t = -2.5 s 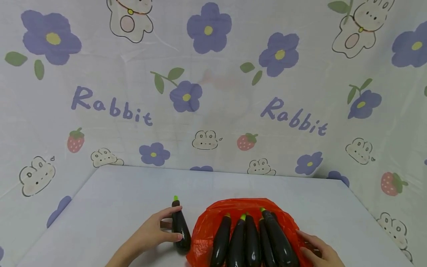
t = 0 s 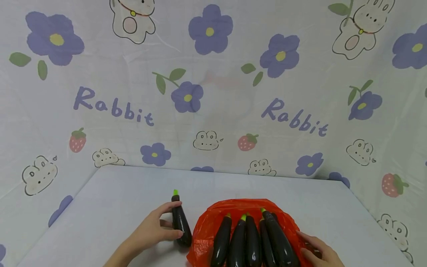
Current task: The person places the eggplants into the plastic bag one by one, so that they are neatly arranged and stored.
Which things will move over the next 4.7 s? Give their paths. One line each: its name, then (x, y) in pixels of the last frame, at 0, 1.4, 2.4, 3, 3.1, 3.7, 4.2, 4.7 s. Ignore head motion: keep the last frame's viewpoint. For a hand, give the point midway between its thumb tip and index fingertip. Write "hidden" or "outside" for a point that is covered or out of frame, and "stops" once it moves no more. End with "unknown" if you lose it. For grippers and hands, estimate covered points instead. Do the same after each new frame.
dark purple eggplant with green stem: (180, 220) (187, 213) (199, 218) (236, 234) (241, 237) (254, 241) (259, 240) (262, 242)
left hand: (189, 209) (193, 202) (204, 205) (239, 220) (244, 225) (258, 228) (262, 225) (264, 227)

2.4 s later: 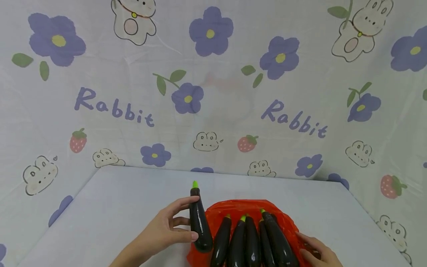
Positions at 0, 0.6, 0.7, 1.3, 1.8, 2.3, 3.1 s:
dark purple eggplant with green stem: (199, 219) (236, 234) (241, 237) (254, 242) (258, 240) (261, 243) (262, 238)
left hand: (204, 206) (238, 221) (244, 226) (257, 229) (261, 225) (263, 227) (263, 221)

